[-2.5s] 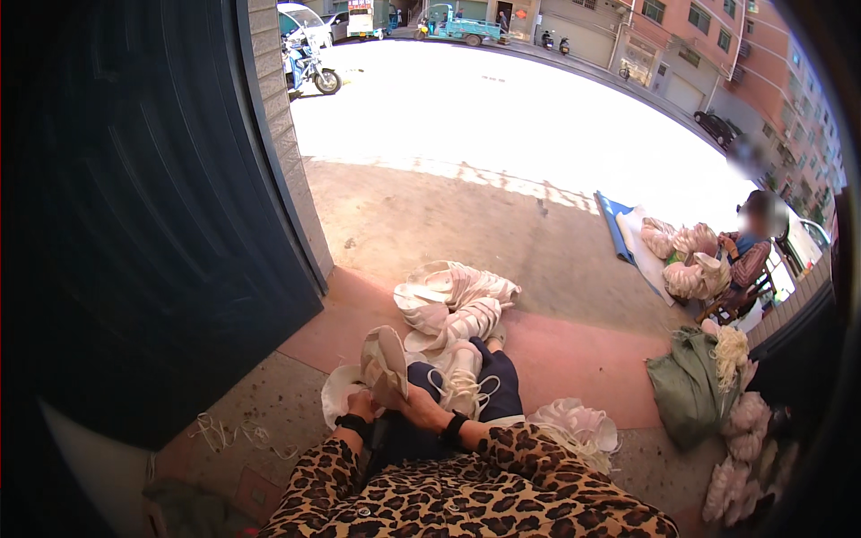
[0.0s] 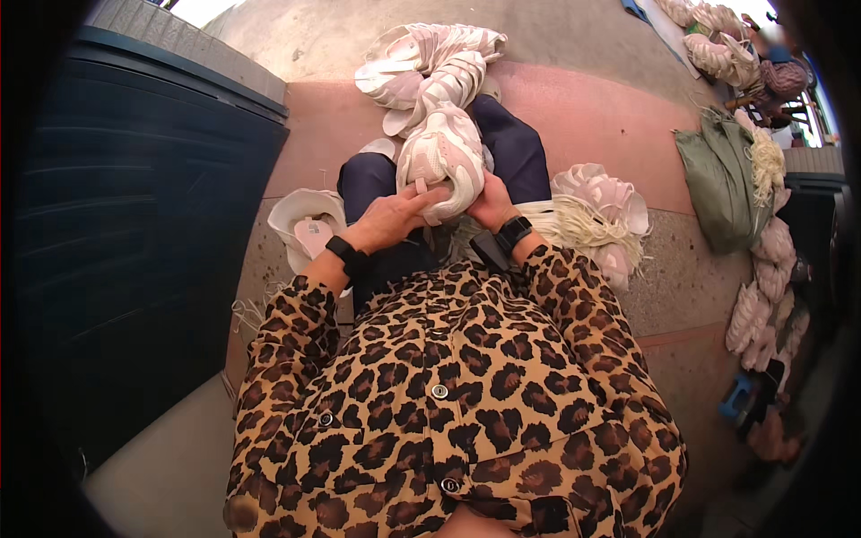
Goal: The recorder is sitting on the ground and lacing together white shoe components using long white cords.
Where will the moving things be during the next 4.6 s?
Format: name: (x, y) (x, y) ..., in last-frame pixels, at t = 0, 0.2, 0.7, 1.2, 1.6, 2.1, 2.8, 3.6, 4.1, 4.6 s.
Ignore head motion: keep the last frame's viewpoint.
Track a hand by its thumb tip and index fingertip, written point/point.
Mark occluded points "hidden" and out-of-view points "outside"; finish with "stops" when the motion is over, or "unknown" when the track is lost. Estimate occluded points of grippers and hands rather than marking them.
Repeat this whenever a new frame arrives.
white and pink shoe upper: (441, 164) (441, 176) (434, 183) (438, 194) (440, 193) (436, 199) (439, 198) (441, 201) (440, 200) (453, 198)
white flat shoelace: hidden hidden hidden hidden (484, 204) (480, 146) (443, 159) stops
left hand: (427, 221)/(446, 193) (429, 229)/(445, 198) (437, 242)/(456, 219) (429, 204)/(410, 208) (428, 205)/(414, 199) (414, 172)/(422, 184) (433, 168)/(423, 158) (438, 163)/(427, 161) (423, 160)/(423, 153) (145, 211)/(138, 218)
right hand: (478, 161)/(454, 157) (476, 168)/(453, 165) (459, 191)/(468, 185) (501, 213)/(497, 207) (501, 192)/(499, 192) (609, 125)/(604, 123) (456, 158)/(454, 161) (448, 162)/(450, 160) (445, 157)/(445, 147) (719, 201)/(716, 204)

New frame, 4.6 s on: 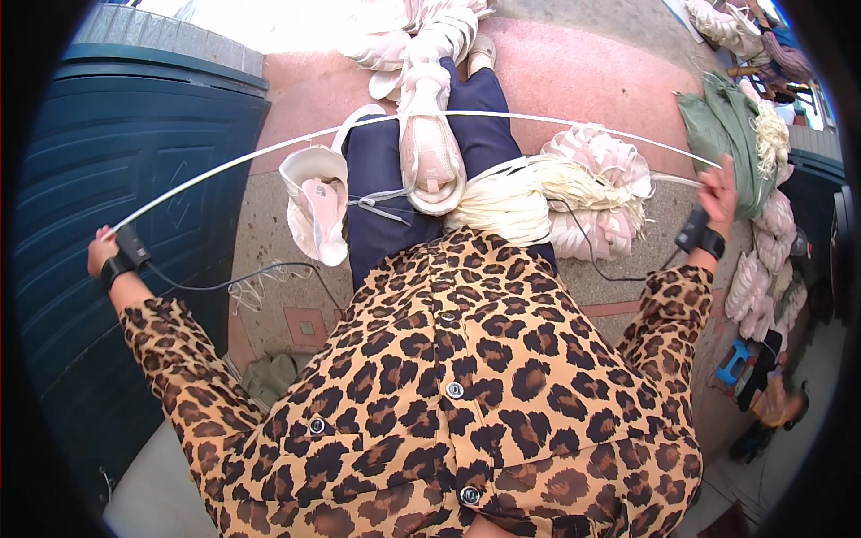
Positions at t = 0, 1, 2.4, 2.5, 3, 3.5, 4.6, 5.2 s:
white and pink shoe upper: (432, 156) (421, 159) (421, 159) (423, 164) (423, 158) (422, 157) (423, 172) (423, 164)
white flat shoelace: (425, 114) (414, 119) (413, 119) (414, 120) (415, 124) (408, 122) (411, 116) (441, 119)
left hand: (104, 234)/(100, 244) (388, 121)/(386, 123) (398, 124)/(384, 125) (405, 131)/(386, 129) (393, 136)/(390, 132) (388, 132)/(388, 128) (398, 135)/(400, 126) (443, 132)/(442, 132)
right hand: (718, 158)/(716, 161) (444, 121)/(443, 123) (435, 123)/(442, 118) (435, 131)/(444, 124) (444, 130)/(443, 128) (438, 133)/(428, 125) (410, 135)/(414, 134) (457, 117)/(444, 119)

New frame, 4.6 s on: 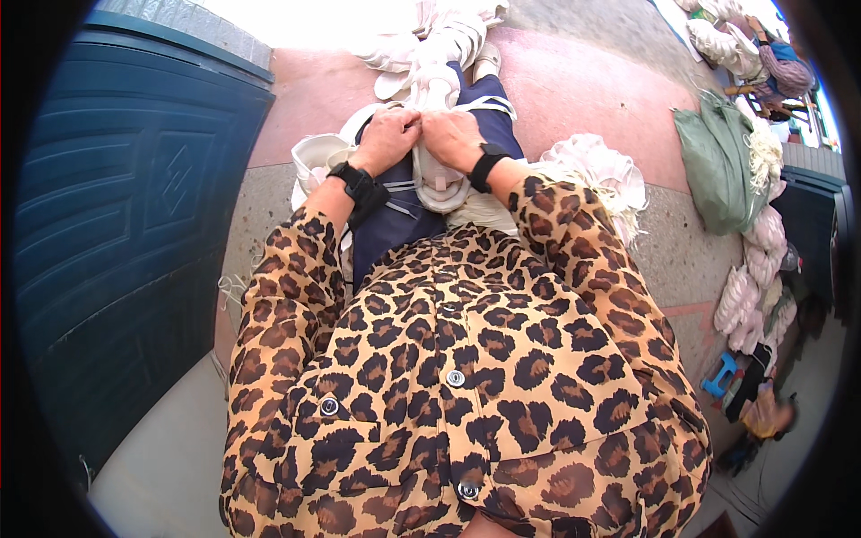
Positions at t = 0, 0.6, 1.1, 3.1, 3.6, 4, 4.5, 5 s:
white flat shoelace: (433, 112) (461, 114) (442, 119) (489, 62) (413, 109) (432, 111) stops
left hand: (418, 128)/(422, 120) (462, 125)/(461, 126) (447, 128)/(450, 137) (498, 68)/(506, 66) (125, 153)/(123, 166) (363, 115)/(369, 118) (403, 124)/(400, 126) (418, 124)/(410, 125)
right hand: (430, 129)/(434, 130) (476, 114)/(464, 115) (456, 119)/(444, 115) unknown

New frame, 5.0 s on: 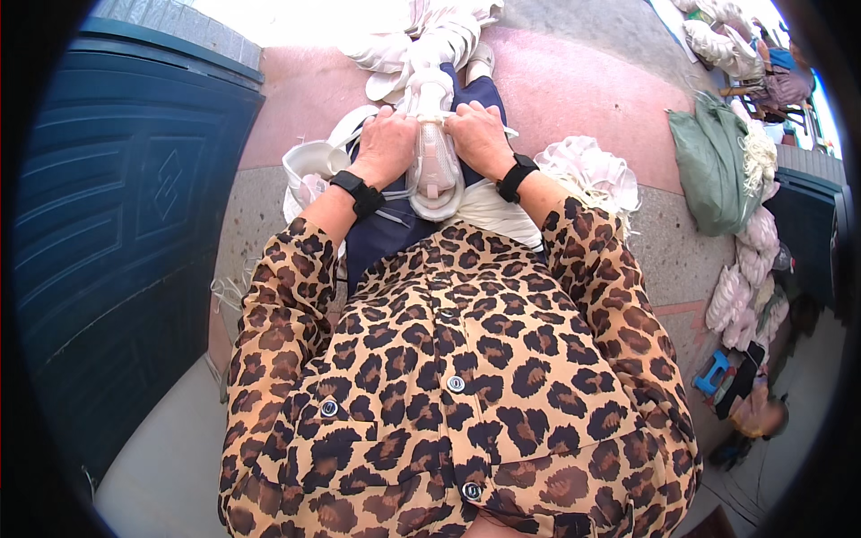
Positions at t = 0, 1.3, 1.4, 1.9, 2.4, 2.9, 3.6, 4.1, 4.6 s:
white flat shoelace: (430, 117) (436, 117) (436, 117) (447, 112) (442, 109) (426, 117) (406, 127) (439, 106) (443, 116)
left hand: (412, 132)/(404, 132) (422, 119)/(416, 122) (423, 118)/(417, 120) (442, 114)/(441, 110) (443, 104)/(442, 98) (420, 114)/(420, 111) (368, 137)/(366, 129) (393, 119)/(390, 119) (264, 31)/(261, 49)
right hand: (454, 129)/(454, 130) (451, 127)/(458, 126) (448, 131)/(457, 129) (455, 133)/(453, 130) (469, 113)/(462, 109) unknown

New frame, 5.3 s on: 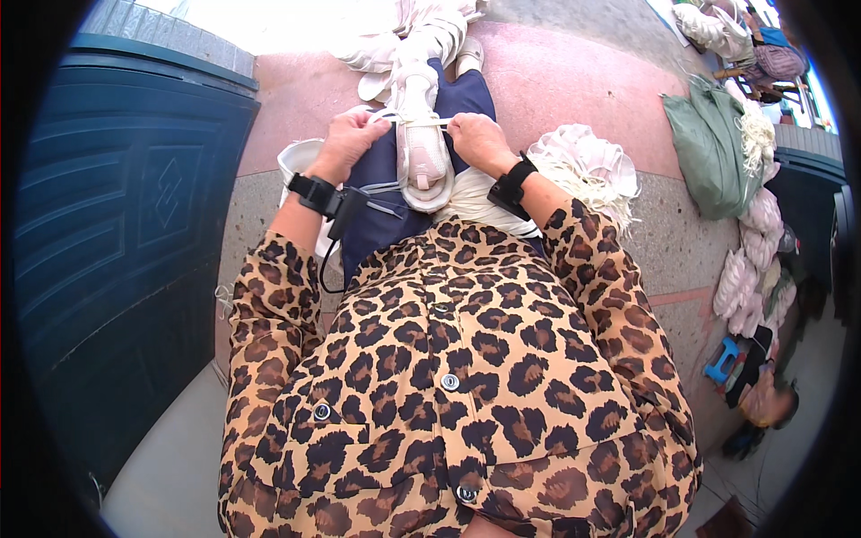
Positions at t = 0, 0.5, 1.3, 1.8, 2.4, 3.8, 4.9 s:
left hand: (384, 123)/(382, 130) (396, 138)/(384, 150) (422, 143)/(417, 135) (393, 131)/(392, 131) (409, 138)/(404, 136) (416, 137)/(414, 132) (399, 141)/(394, 139)
right hand: (453, 127)/(455, 131) (440, 125)/(446, 119) (458, 129)/(451, 123) (451, 132)/(449, 129) (446, 129)/(444, 126) (437, 136)/(435, 135) (437, 139)/(432, 134)

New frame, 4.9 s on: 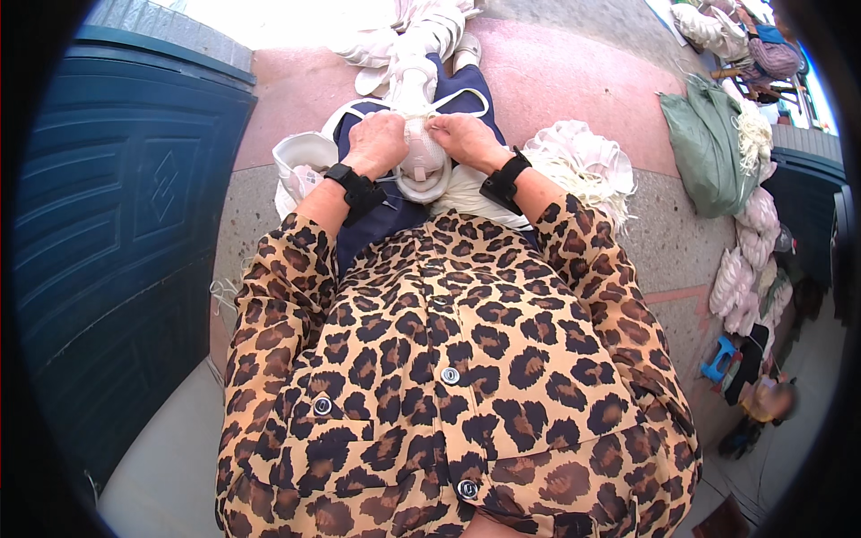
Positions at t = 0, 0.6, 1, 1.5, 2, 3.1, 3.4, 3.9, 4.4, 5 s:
white flat shoelace: (424, 113) (427, 113) (429, 113) (433, 118) (428, 118) (411, 126) (410, 117) (420, 126) (413, 116) (411, 117)
left hand: (396, 134)/(390, 132) (409, 135)/(408, 131) (410, 131)/(417, 117) (422, 141)/(428, 132) (423, 160)/(423, 148) (420, 160)/(422, 150) (407, 154)/(413, 143) (404, 126)/(408, 104) (396, 124)/(401, 100) (388, 122)/(396, 104)
right hand: (434, 132)/(429, 128) (434, 131)/(428, 130) (435, 128)/(438, 129) (445, 105)/(443, 110) (440, 131)/(440, 134) (427, 131)/(421, 120) (417, 137)/(408, 121) (414, 129)/(412, 120) (408, 121)/(409, 118) (422, 115)/(420, 110)

